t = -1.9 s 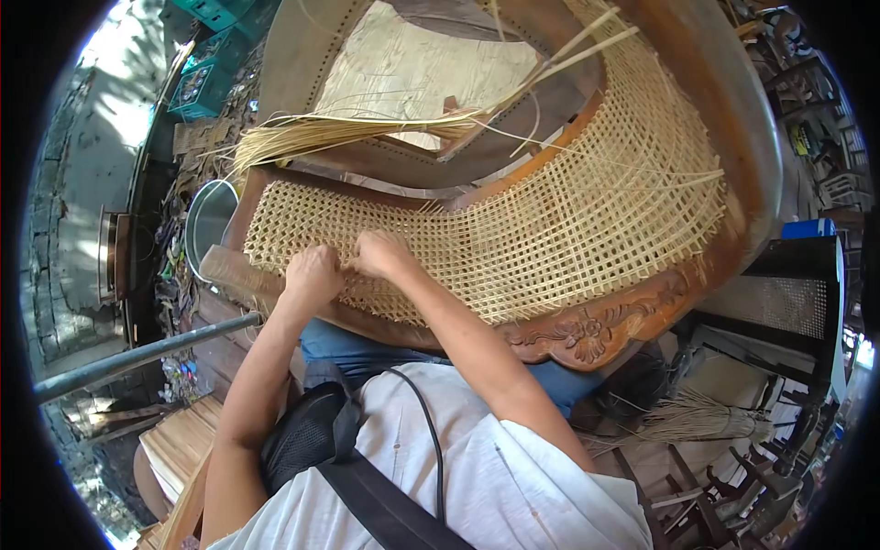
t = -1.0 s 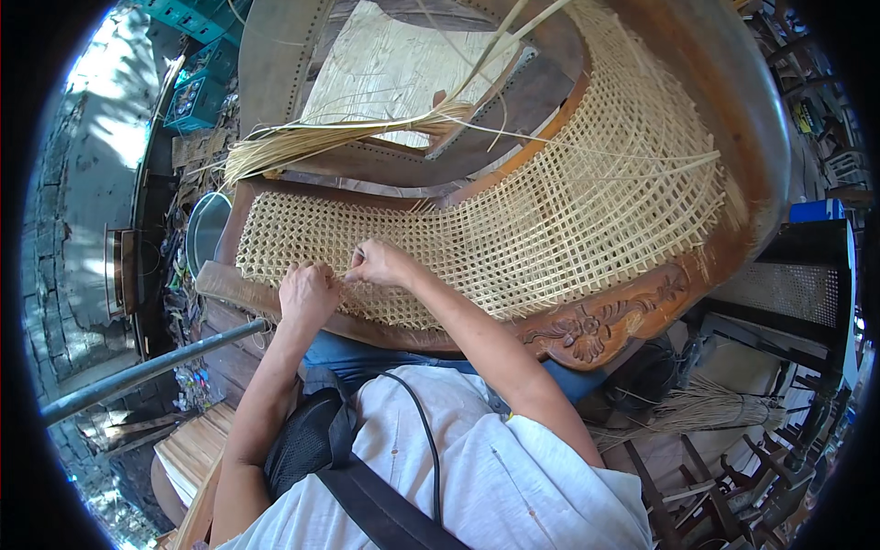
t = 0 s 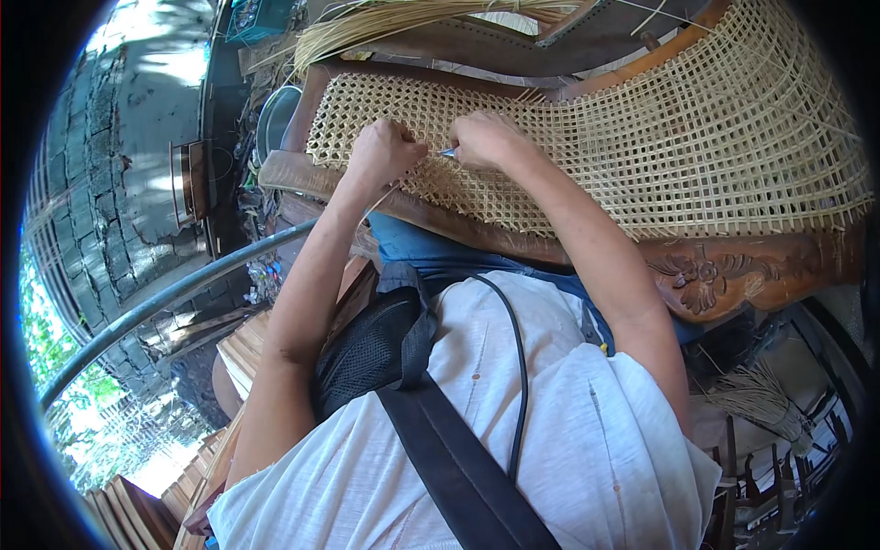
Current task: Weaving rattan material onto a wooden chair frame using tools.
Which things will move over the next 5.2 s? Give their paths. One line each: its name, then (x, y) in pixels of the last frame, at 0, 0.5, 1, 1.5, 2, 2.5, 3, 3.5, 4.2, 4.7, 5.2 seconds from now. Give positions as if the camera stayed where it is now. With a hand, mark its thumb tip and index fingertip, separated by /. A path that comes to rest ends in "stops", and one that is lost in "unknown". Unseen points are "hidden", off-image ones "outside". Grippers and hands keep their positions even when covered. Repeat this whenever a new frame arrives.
small pointed metal weaving tool: (448, 153) (438, 153) (456, 138) (472, 126) (488, 114) (515, 87) (489, 135) (451, 146) (451, 147) (461, 139) (471, 131)
single thin rattan strand: (406, 179) (418, 146) (443, 145) (462, 145) (459, 125) (503, 94) (411, 156) (413, 170) (412, 173) (464, 137) (455, 131)
left hand: (423, 145)/(407, 148) (418, 145)/(401, 140) (435, 147)/(420, 148) (435, 160)/(427, 162) (454, 137)/(450, 137) (498, 106)/(496, 102) (435, 123)/(424, 125) (426, 137)/(416, 135) (423, 138)/(414, 134) (445, 139)/(432, 137) (451, 127)/(438, 132)
right hand: (472, 150)/(464, 147) (456, 152)/(456, 154) (461, 151)/(466, 150) (479, 125)/(494, 131) (464, 116)/(482, 131) (504, 94)/(513, 93) (498, 145)/(507, 144) (475, 139)/(472, 142) (468, 133)/(461, 128) (486, 130)/(498, 119) (484, 129)/(484, 129)

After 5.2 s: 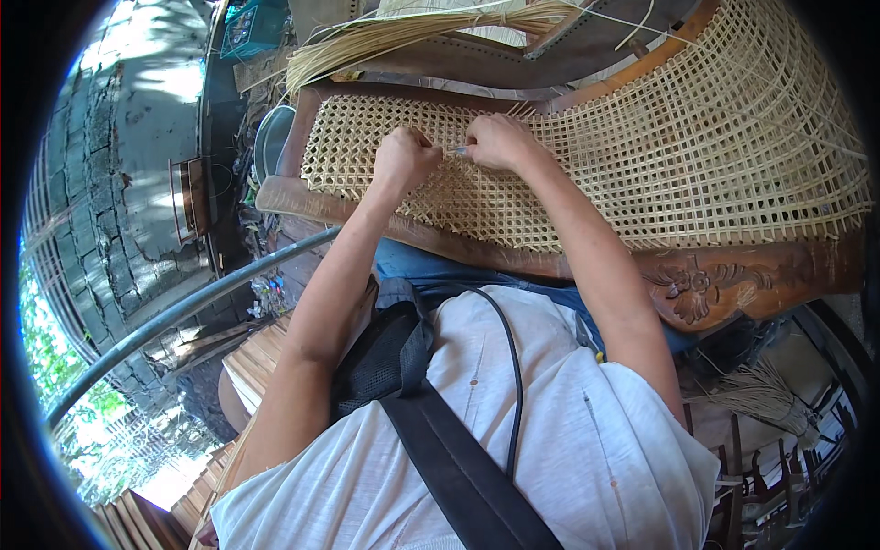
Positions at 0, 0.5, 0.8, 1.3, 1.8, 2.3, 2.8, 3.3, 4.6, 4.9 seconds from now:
small pointed metal weaving tool: (462, 150) (452, 157) (464, 156) (496, 157) (498, 107) (492, 98) (463, 153) hidden (468, 145) hidden
single thin rattan strand: (445, 151) (438, 159) (443, 156) (446, 156) (464, 152) (470, 114) (448, 150) (443, 149) (457, 142) (454, 143)
left hand: (442, 148)/(430, 152) (428, 150)/(420, 157) (438, 155)/(428, 157) (426, 169)/(430, 154) (428, 180)/(427, 179) (469, 115)/(467, 122) (444, 141)/(432, 144) (436, 144)/(423, 150) (453, 135)/(439, 139) (448, 135)/(433, 145)
right hand: (474, 147)/(475, 147) (455, 159)/(454, 154) (456, 154)/(462, 147) (471, 118)/(460, 139) (494, 105)/(507, 115) (472, 100)/(484, 105) (487, 148)/(481, 147) (463, 142)/(457, 141) (486, 135)/(484, 130) (471, 132)/(466, 128)

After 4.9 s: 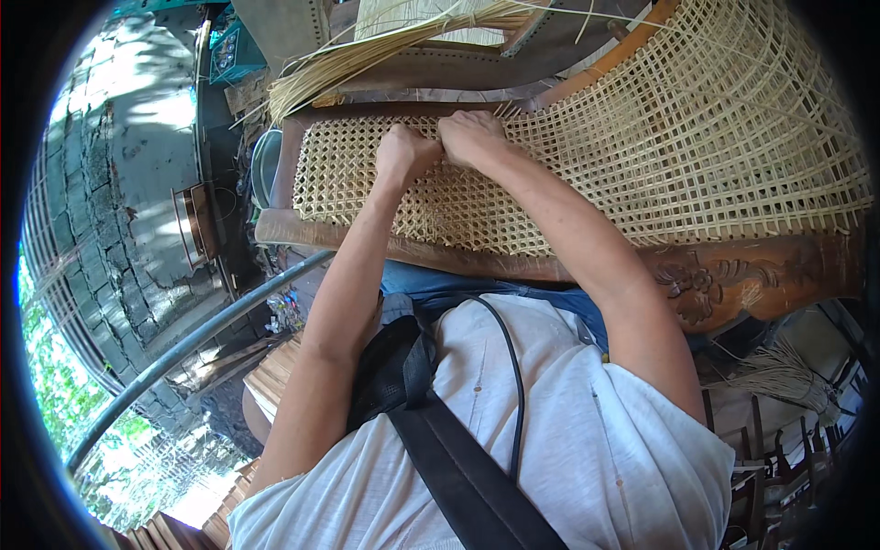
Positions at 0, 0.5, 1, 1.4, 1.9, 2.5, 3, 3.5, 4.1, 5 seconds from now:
small pointed metal weaving tool: hidden hidden hidden hidden (447, 149) (444, 150) (472, 143) (469, 142) (466, 141) hidden
single thin rattan strand: (443, 153) (445, 146) (445, 148) (446, 148) (442, 149) (440, 148) (453, 148) (480, 121) (456, 142) (459, 137)
left hand: (435, 146)/(422, 156) (445, 150)/(419, 143) (443, 152)/(424, 146) (453, 153)/(425, 150) (434, 150)/(433, 149) (434, 148)/(414, 152) (452, 150)/(429, 150) (447, 153)/(441, 145) (446, 142)/(428, 147) (457, 143)/(445, 140)
right hand: (459, 139)/(454, 135) (465, 140)/(458, 132) (463, 143)/(457, 133) (456, 140)/(458, 130) (460, 140)/(462, 129) (455, 141)/(451, 133) (457, 155)/(465, 138) (513, 95)/(522, 91) (482, 137)/(475, 132) (468, 131)/(468, 119)

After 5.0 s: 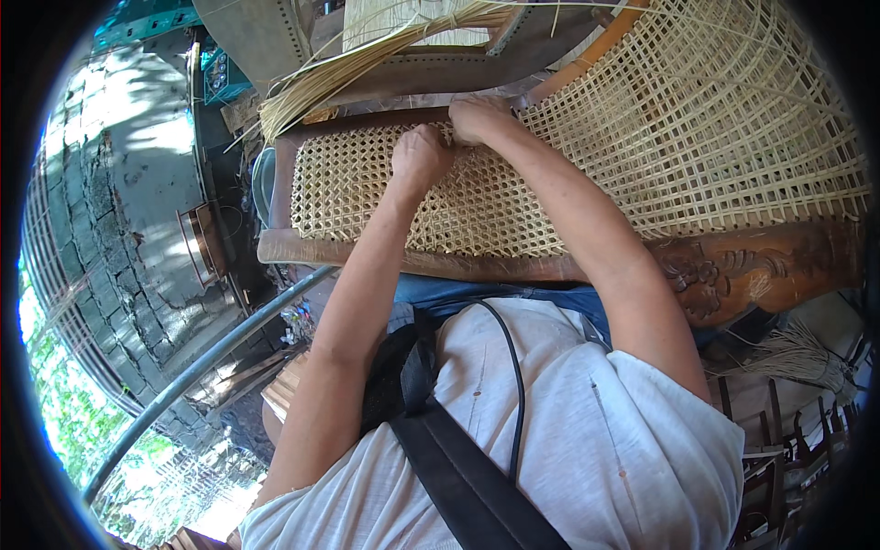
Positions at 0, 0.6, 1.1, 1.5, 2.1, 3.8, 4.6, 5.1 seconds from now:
single thin rattan strand: (452, 140) (461, 107) (445, 135) (459, 132) (475, 106) (473, 117) (475, 126) (471, 127)
left hand: (450, 146)/(439, 145) (454, 105)/(453, 112) (445, 137)/(429, 138) (465, 142)/(449, 144) (466, 112)/(466, 117) (470, 116)/(469, 133) (466, 123)/(460, 137) (462, 125)/(463, 136)
right hand: (461, 134)/(460, 121) (470, 102)/(492, 95) (457, 125)/(452, 119) (470, 125)/(468, 113) (485, 96)/(507, 86) (485, 112)/(498, 100) (495, 124)/(496, 119) (491, 109)/(490, 109)

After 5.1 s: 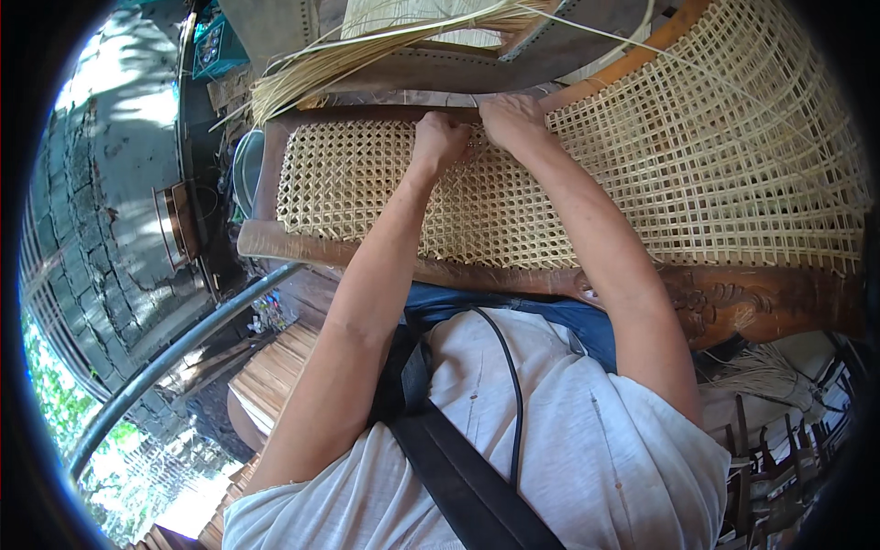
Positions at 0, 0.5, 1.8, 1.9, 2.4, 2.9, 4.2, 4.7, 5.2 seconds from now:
small pointed metal weaving tool: (477, 104) (470, 101) (520, 168) (504, 193) (368, 166) (471, 88) (470, 99) stops
yellow-handled snips: hidden hidden hidden (595, 390) (584, 378) (533, 159) (529, 145) (528, 143) (515, 145)
single thin rattan strand: (472, 129) (473, 126) (495, 168) (366, 248) (365, 247) (490, 106) (486, 119) (490, 122) hidden
left hand: (463, 127)/(462, 137) (465, 121)/(461, 125) (529, 170)/(541, 154) (529, 189)/(543, 187) (396, 151)/(409, 156) (479, 105)/(472, 110) (477, 110)/(467, 116) (482, 114)/(467, 119) (477, 116)/(461, 121)
right hand: (495, 114)/(493, 114) (491, 115)/(487, 114) (519, 139)/(517, 132) (556, 199)/(550, 179) (587, 376)/(590, 345) (518, 137)/(516, 136) (518, 138)/(518, 148) (514, 133)/(520, 137) (496, 134)/(489, 124)

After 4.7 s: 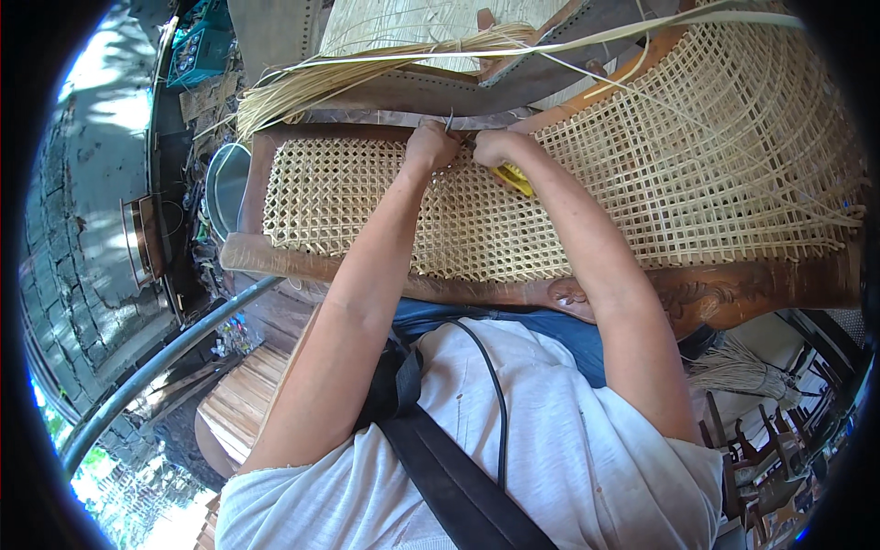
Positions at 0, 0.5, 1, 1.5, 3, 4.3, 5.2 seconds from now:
small pointed metal weaving tool: (448, 124) (444, 125) (428, 120) (437, 117) (453, 125) hidden (356, 257)
yellow-handled snips: (500, 165) (489, 167) (478, 166) (485, 168) (509, 163) (512, 157) (434, 301)
left hand: (455, 137)/(440, 142) (450, 139)/(434, 143) (438, 134)/(431, 130) (448, 133)/(442, 130) (455, 141)/(453, 135) (466, 149)/(449, 142) (361, 267)/(350, 264)
right hand: (486, 156)/(490, 159) (469, 156)/(462, 147) (469, 159)/(454, 148) (473, 152)/(458, 130) (497, 150)/(488, 139) (500, 146)/(498, 130) (415, 276)/(417, 274)

